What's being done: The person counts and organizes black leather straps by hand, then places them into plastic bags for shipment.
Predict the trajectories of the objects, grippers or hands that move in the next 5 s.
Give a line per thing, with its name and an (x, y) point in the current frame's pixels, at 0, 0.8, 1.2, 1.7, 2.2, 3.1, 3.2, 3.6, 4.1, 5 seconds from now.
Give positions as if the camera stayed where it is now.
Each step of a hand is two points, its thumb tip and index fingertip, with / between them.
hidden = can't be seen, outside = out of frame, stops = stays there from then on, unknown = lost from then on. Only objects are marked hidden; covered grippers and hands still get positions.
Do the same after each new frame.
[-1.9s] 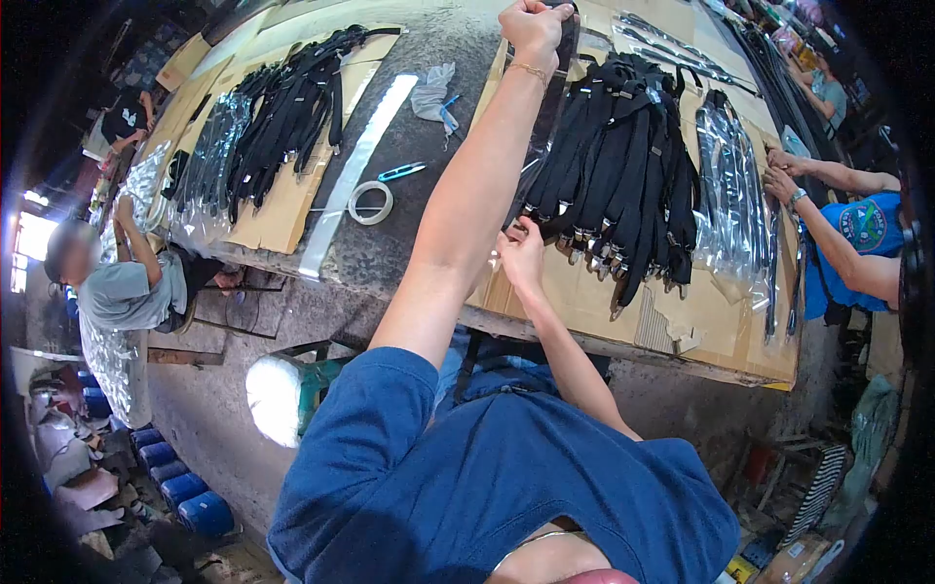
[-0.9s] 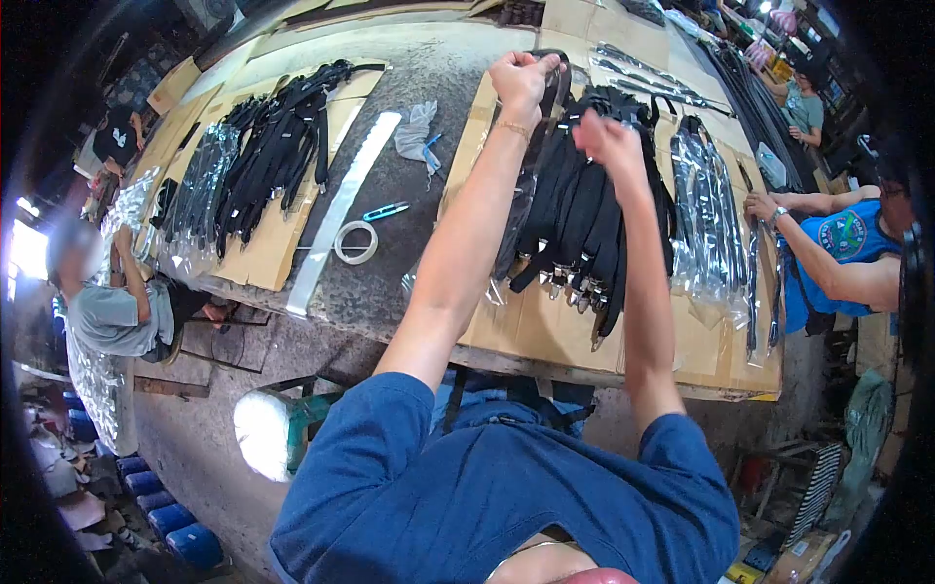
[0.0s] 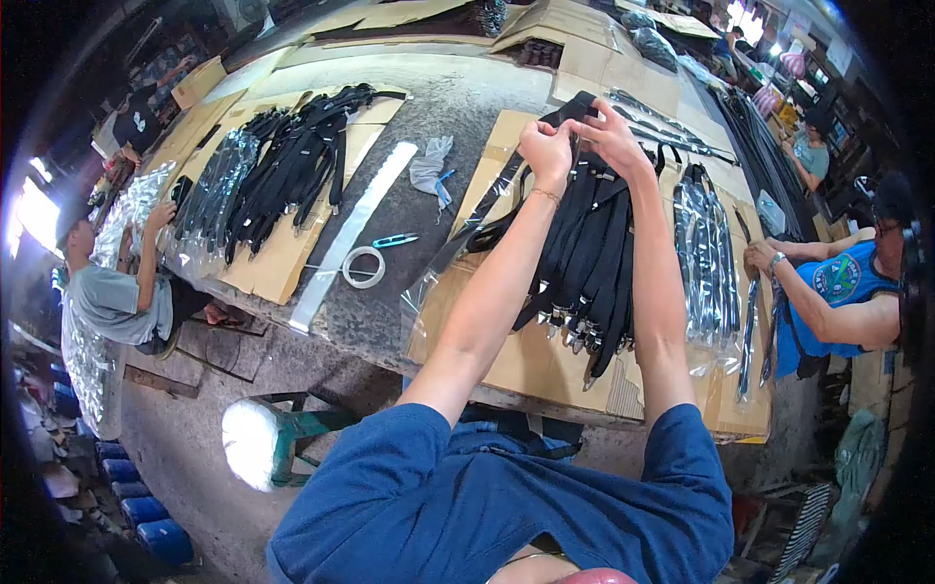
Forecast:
black suspender straps with metal clips: (562, 124) (572, 155) (571, 160) (609, 160) (646, 190) (746, 212) (749, 215) (799, 211) (751, 203) (682, 243)
clear plastic sleeve: hidden (537, 238) (547, 225) (600, 224) (654, 269) (780, 280) (783, 268) (808, 213) (774, 221) (703, 259)
clear plastic sleeve: (465, 234) (491, 200) (492, 188) (540, 201) (614, 243) (752, 251) (759, 242) (797, 209) (747, 210) (683, 251)
left hand: (568, 123)/(553, 136) (538, 152)/(540, 142) (567, 111)/(568, 97) (647, 95)/(636, 59) (729, 138)/(716, 92) (709, 329)/(733, 291) (711, 315)/(727, 278) (746, 275)/(742, 234) (738, 305)/(737, 293) (706, 354)/(717, 365)
right hand: (575, 122)/(577, 108) (594, 130)/(601, 104) (598, 104)/(594, 68) (674, 86)/(670, 43) (755, 114)/(761, 87) (847, 152)/(847, 107) (839, 148)/(838, 107) (873, 170)/(874, 146) (787, 129)/(792, 104) (697, 183)/(705, 166)

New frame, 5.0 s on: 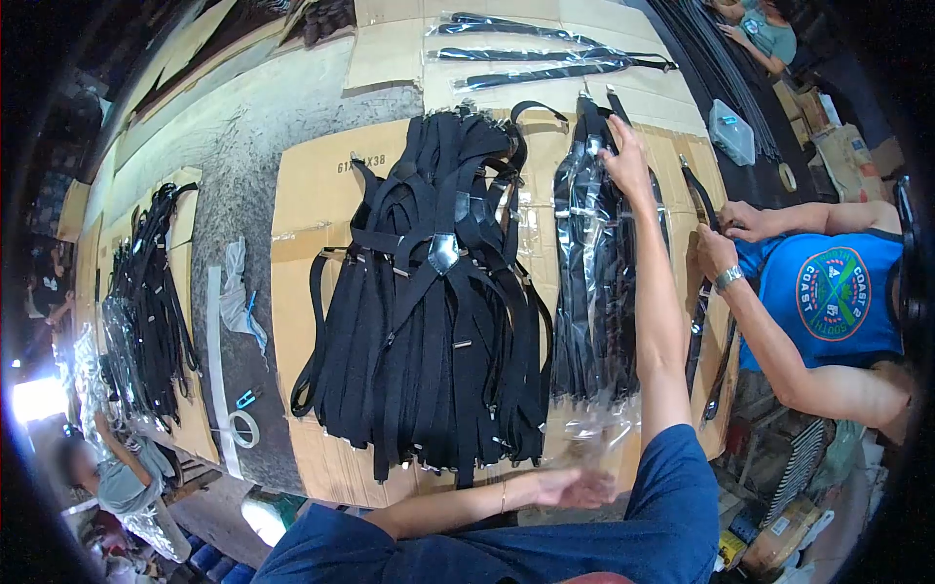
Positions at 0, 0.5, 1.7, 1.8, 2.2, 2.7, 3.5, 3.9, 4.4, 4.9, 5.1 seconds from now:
black suspender straps with metal clips: (592, 234) (596, 267) (602, 328) (602, 328) (602, 328) hidden hidden hidden hidden hidden hidden
black suspender straps with metal clips: (438, 292) (438, 292) (424, 328) (436, 323) (421, 366) (411, 385) stops
clear plastic sleeve: (614, 292) (583, 313) hidden hidden hidden hidden hidden hidden hidden hidden hidden
clear plastic sleeve: (580, 285) (560, 323) hidden hidden hidden hidden hidden hidden hidden hidden hidden
clear plastic sleeve: hidden hidden hidden hidden hidden hidden (219, 437) (214, 470) outside outside outside
left hand: (595, 467)/(611, 475) (464, 510)/(478, 488) (368, 496)/(355, 483) (376, 487)/(368, 478) (370, 498)/(351, 480) (324, 511)/(310, 506) (251, 483)/(255, 483) (216, 502)/(220, 499) outside outside outside
right hand: (597, 155)/(610, 118) (533, 171)/(541, 153) (468, 397)/(494, 376) (466, 392)/(493, 367) (457, 503)/(474, 487) (393, 524)/(394, 513) (355, 507)/(359, 497) (360, 500)/(365, 491) (376, 508)/(376, 497) outside (402, 578)/(403, 575)

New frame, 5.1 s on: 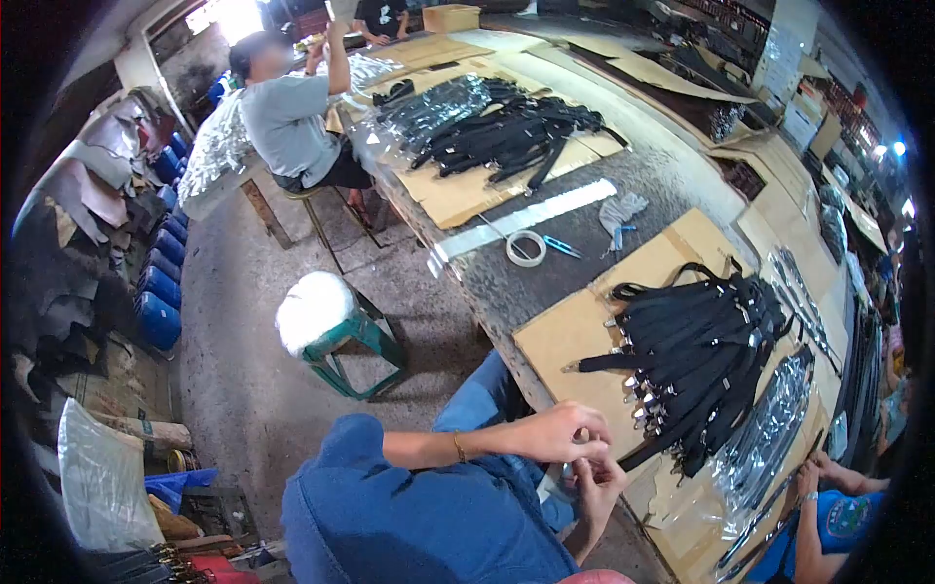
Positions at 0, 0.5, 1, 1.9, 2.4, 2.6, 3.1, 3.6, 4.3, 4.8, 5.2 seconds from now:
black suspender straps with metal clips: (690, 365) (690, 365) (690, 365) (665, 360) (670, 364) (665, 361) (668, 363) (674, 360) (677, 351) stops
clear plastic sleeve: (558, 482) (558, 463) (566, 443) (556, 389) (568, 399) (577, 403) (577, 406) (585, 406) stops
left hand: (602, 453)/(603, 442) (578, 395)/(581, 397) (583, 403)/(575, 397) (563, 371)/(562, 369) (578, 372)/(577, 375) (587, 373)/(584, 378) (588, 376)/(586, 376) (587, 387)/(583, 386) (586, 393)/(581, 390) stops
right hand: (579, 458)/(580, 458) (561, 445)/(559, 443) (562, 439)/(569, 413) (593, 364)/(601, 376) (606, 382)/(611, 375) (597, 389)/(601, 379) (590, 389)/(594, 385) (617, 390)/(642, 362) (613, 379)/(637, 359) stops

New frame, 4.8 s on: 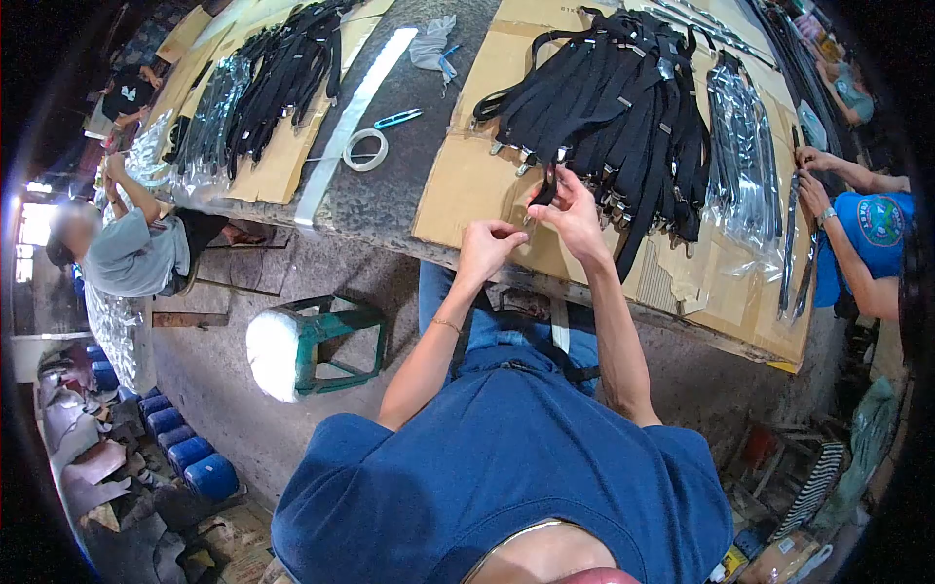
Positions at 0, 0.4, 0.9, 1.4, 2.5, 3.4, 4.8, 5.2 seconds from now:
black suspender straps with metal clips: (584, 126) (582, 128) (585, 124) (582, 126) (574, 128) (594, 136) (604, 142) (605, 136)
clear plastic sleeve: (532, 255) (532, 256) (534, 255) (532, 254) (537, 265) (545, 276) (534, 275) (544, 256)
left hand: (524, 237)/(516, 234) (520, 237)/(514, 233) (521, 237)/(515, 234) (521, 234)/(514, 231) (534, 232)/(533, 223) (529, 232)/(530, 219) (546, 231)/(546, 225) (577, 192)/(577, 191)
right hand: (531, 208)/(544, 167) (533, 209)/(541, 168) (538, 205)/(546, 166) (532, 208)/(539, 169) (537, 201)/(548, 175) (548, 198)/(540, 206) (579, 184)/(575, 184) (605, 134)/(598, 140)

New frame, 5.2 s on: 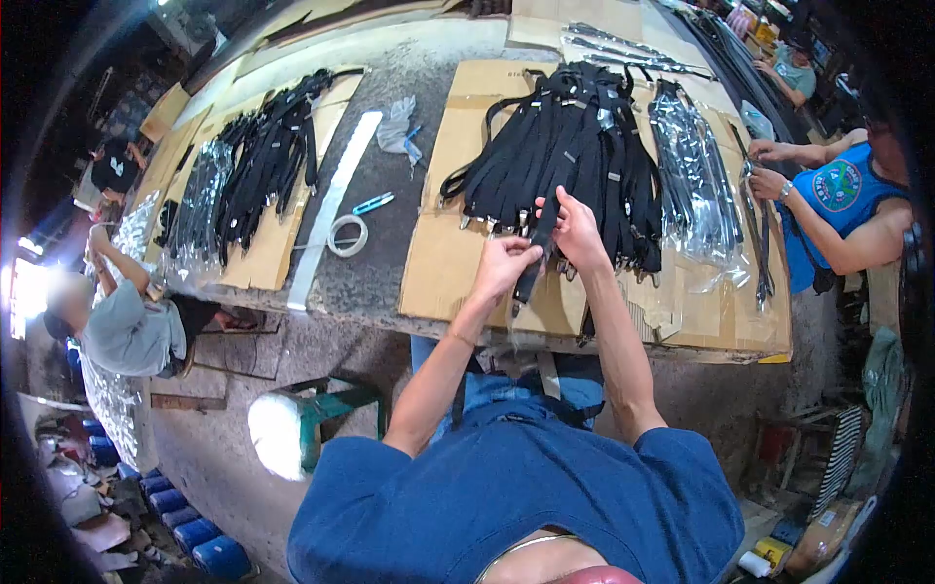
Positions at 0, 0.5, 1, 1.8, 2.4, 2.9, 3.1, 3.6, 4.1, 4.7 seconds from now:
black suspender straps with metal clips: (555, 197) (570, 166) (570, 164) (575, 169) (585, 161) (601, 162) (587, 173) (566, 178) (574, 135) (525, 122)
clear plastic sleeve: (519, 314) (517, 274) (515, 247) (534, 245) (546, 240) (566, 235) (561, 250) (544, 258) (554, 204) (540, 196)
left hand: (539, 252)/(540, 250) (556, 204)/(556, 203) (557, 181)/(542, 177) (589, 147)/(581, 149) (590, 154)/(580, 157) (607, 148)/(598, 150) (592, 156)/(584, 161) (572, 158)/(560, 158) (592, 78)/(587, 89) outside
right hand: (556, 194)/(552, 200) (575, 168)/(566, 170) (591, 141)/(593, 139) (603, 136)/(597, 141) (603, 136)/(602, 141) (614, 119)/(614, 124) (613, 117)/(613, 120) (582, 134)/(577, 127) (604, 61)/(584, 55) (542, 317)/(534, 303)

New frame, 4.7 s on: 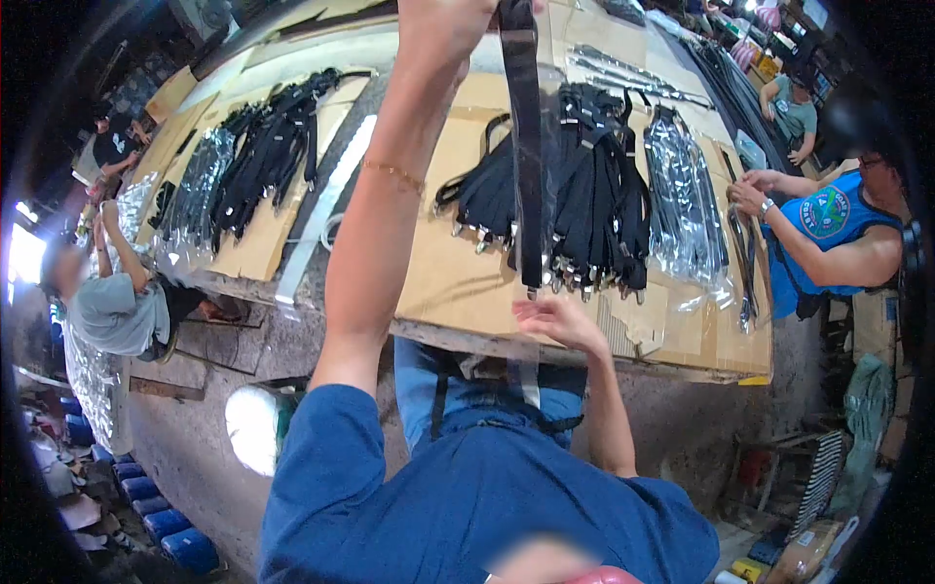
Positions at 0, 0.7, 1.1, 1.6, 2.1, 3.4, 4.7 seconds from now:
black suspender straps with metal clips: (526, 131) (552, 179) (561, 120) (563, 122) (565, 120) (542, 173) (531, 178)
clear plastic sleeve: (533, 204) (534, 243) (518, 242) (527, 203) (528, 191) (472, 172) (472, 172)
clear plastic sleeve: hidden hidden hidden hidden hidden (326, 192) (302, 236)
left hand: outside (578, 140)/(569, 139) (552, 150)/(549, 145) (572, 89)/(555, 80) (584, 64)/(549, 15) (586, 145)/(561, 101) (281, 319)/(281, 324)
right hand: (527, 324)/(519, 310) (578, 104)/(524, 135) (579, 48)/(579, 35) (566, 31)/(576, 19) (568, 32)/(570, 38) (532, 325)/(548, 326) (534, 316)/(539, 310)

